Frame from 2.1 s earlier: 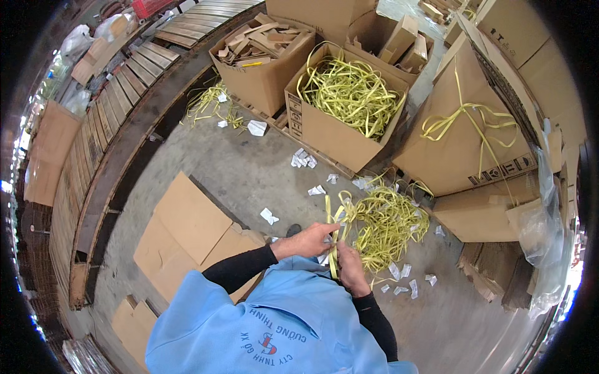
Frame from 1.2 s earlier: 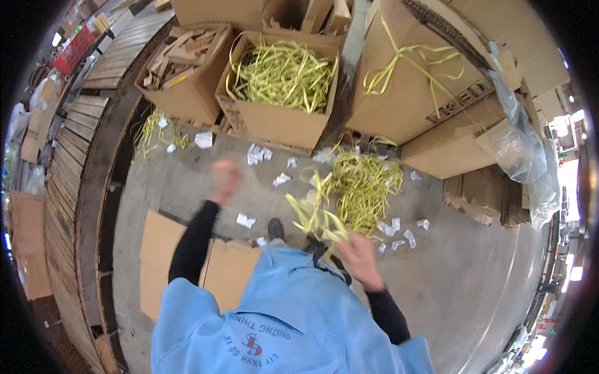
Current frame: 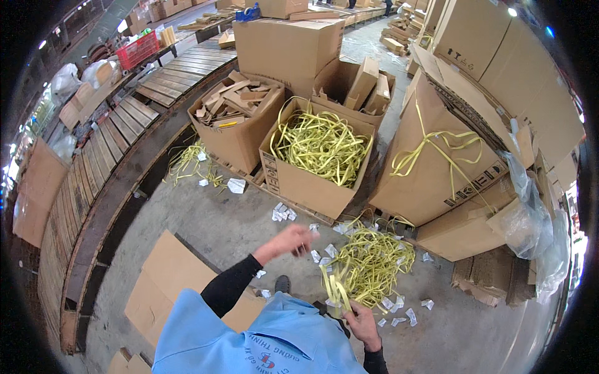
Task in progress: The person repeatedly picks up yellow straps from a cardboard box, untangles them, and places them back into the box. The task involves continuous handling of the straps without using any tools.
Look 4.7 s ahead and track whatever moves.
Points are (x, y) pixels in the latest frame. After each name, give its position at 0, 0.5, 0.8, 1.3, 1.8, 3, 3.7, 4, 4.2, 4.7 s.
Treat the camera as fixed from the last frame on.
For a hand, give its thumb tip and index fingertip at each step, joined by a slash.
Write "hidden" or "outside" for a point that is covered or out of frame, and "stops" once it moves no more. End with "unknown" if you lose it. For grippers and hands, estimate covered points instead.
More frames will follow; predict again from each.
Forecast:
long knotted yellow strap: (335, 288) (302, 242) (229, 221) (262, 209) (325, 247) (318, 265) (308, 296) (310, 300) (311, 306) (307, 315)
left hand: (316, 236)/(311, 244) (286, 234)/(282, 226) (251, 218)/(253, 210) (274, 214)/(284, 222) (323, 265)/(323, 243) (311, 272)/(314, 260) (302, 303)/(303, 295) (305, 305)/(303, 302) (306, 311)/(306, 305) (300, 320)/(307, 313)
right hand: (342, 312)/(342, 303) (330, 308)/(326, 294) (335, 312)/(331, 300) (348, 295)/(358, 274) (312, 261)/(325, 242) (319, 280)/(321, 271) (313, 307)/(314, 305) (315, 312)/(318, 309) (318, 320)/(321, 320) (313, 324)/(315, 324)

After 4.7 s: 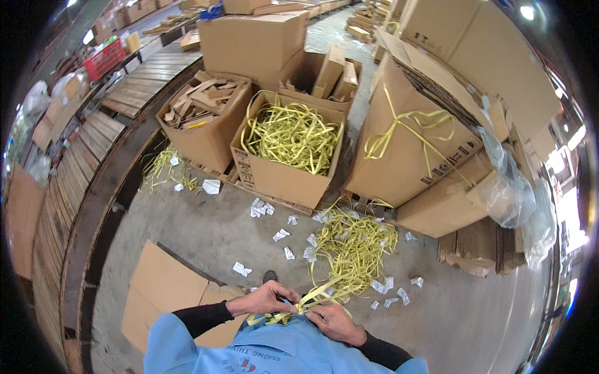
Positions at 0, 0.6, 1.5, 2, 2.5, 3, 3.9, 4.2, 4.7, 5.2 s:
long knotted yellow strap: (300, 307) (305, 303) (306, 294) (306, 296) (303, 285) (304, 292) (296, 293) (289, 292) (298, 275) (240, 246)
left hand: (294, 312)/(300, 305) (301, 309)/(304, 305) (304, 299)/(300, 295) (303, 301)/(302, 294) (300, 289)/(296, 286) (301, 293)/(295, 293) (290, 299)/(281, 294) (286, 302)/(280, 294) (296, 285)/(287, 276) (235, 250)/(236, 243)
right hand: (308, 315)/(309, 315) (313, 314)/(314, 313) (316, 305)/(310, 303) (314, 302)/(312, 302) (314, 298)/(316, 305) (312, 303)/(314, 301) (312, 305)/(312, 306) (307, 305)/(306, 301) (317, 292)/(320, 297) (250, 254)/(255, 260)

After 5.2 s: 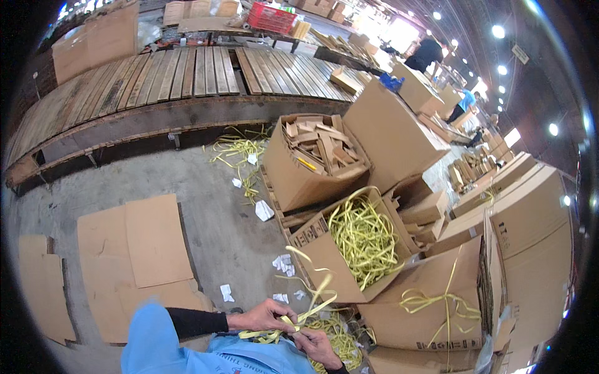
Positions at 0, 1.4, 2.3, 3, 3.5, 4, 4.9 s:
long knotted yellow strap: (294, 325) (273, 144) (261, 124) (269, 132) (270, 139) (262, 146) (295, 149)
left hand: (292, 329)/(295, 324) (275, 139)/(281, 138) (259, 121)/(262, 120) (269, 130)/(270, 131) (269, 137)/(269, 138) (257, 141)/(257, 140) (294, 137)/(298, 137)
right hand: (295, 335)/(293, 340) (279, 142)/(274, 148) (328, 63)/(339, 58) (348, 63)/(357, 62) (345, 65)/(355, 61) (413, 121)/(417, 128) (307, 164)/(295, 168)

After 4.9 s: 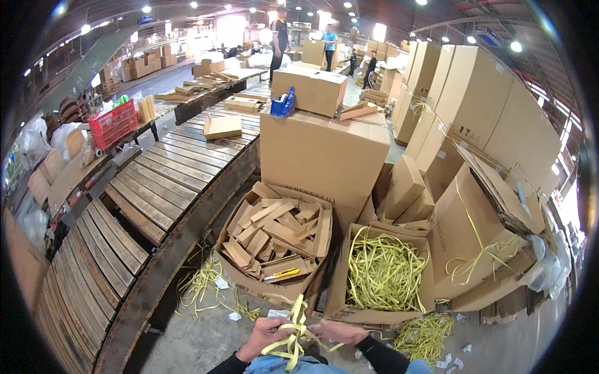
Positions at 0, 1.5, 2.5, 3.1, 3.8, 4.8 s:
long knotted yellow strap: (297, 327) (307, 330) (270, 319) (283, 310) (322, 300) (376, 360)
left hand: (293, 332)/(293, 326) (257, 330)/(244, 318) (243, 309)/(238, 291) (234, 310)/(230, 302) (249, 290)/(254, 287) (158, 297)/(159, 291)
right hand: (319, 322)/(306, 326) (382, 295)/(376, 296) (292, 332)/(284, 332) (328, 328)/(324, 319) (353, 343)/(350, 338) (494, 366)/(494, 367)

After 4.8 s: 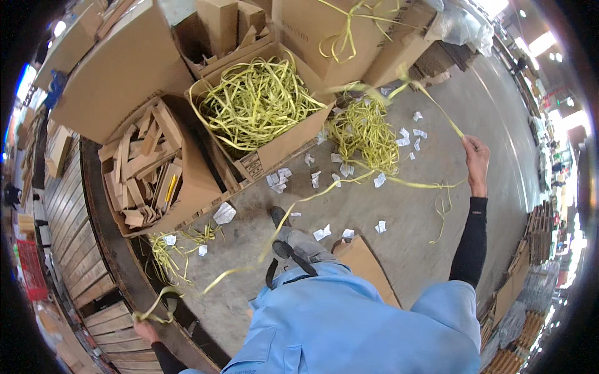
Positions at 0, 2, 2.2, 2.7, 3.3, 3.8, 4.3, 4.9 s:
long knotted yellow strap: (295, 204) (262, 231) (282, 175) (273, 223) (310, 253) (394, 161) (273, 134) (250, 149)
left hand: (143, 317)/(140, 313) (106, 337)/(104, 332) (106, 337)/(101, 329) (271, 249)/(271, 242) outside (194, 273)/(177, 269) (145, 258)/(147, 214) (107, 348)/(100, 343)
right hand: (462, 138)/(462, 138) (359, 172)/(357, 167) (382, 157)/(380, 151) (280, 256)/(281, 250) (416, 144)/(415, 143) (441, 79)/(444, 80) (380, 57)/(374, 44) (400, 53)/(399, 48)

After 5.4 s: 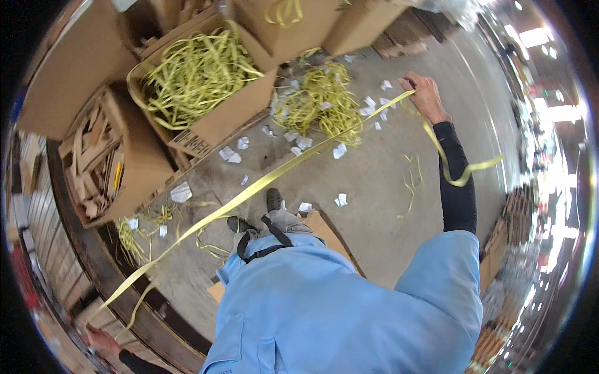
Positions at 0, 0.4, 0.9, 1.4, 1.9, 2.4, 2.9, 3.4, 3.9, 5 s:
long knotted yellow strap: (257, 185) (346, 258) (360, 257) (431, 168) (435, 148) (433, 133) (417, 156) (387, 170) (392, 160) (459, 131)
short yellow strap: (411, 183) (411, 183) (411, 183) (411, 183) (411, 183) (411, 183) (411, 183) (415, 164) (412, 166) (457, 129)
left hand: (87, 324)/(84, 321) (74, 288)/(73, 290) (99, 239)/(93, 236) (245, 150)/(242, 134) (432, 100)/(432, 105) (411, 98)/(417, 104) (397, 146)/(393, 144) (398, 178)/(400, 185) (402, 167)/(403, 172) (465, 137)/(462, 136)
right hand: (401, 82)/(405, 81) (486, 180)/(488, 190) (491, 214)/(482, 220) (470, 152)/(459, 150) (445, 139)/(441, 139) (441, 138)/(438, 137) (433, 167)/(427, 158) (405, 165)/(406, 160) (412, 143)/(410, 145) (473, 134)/(468, 129)

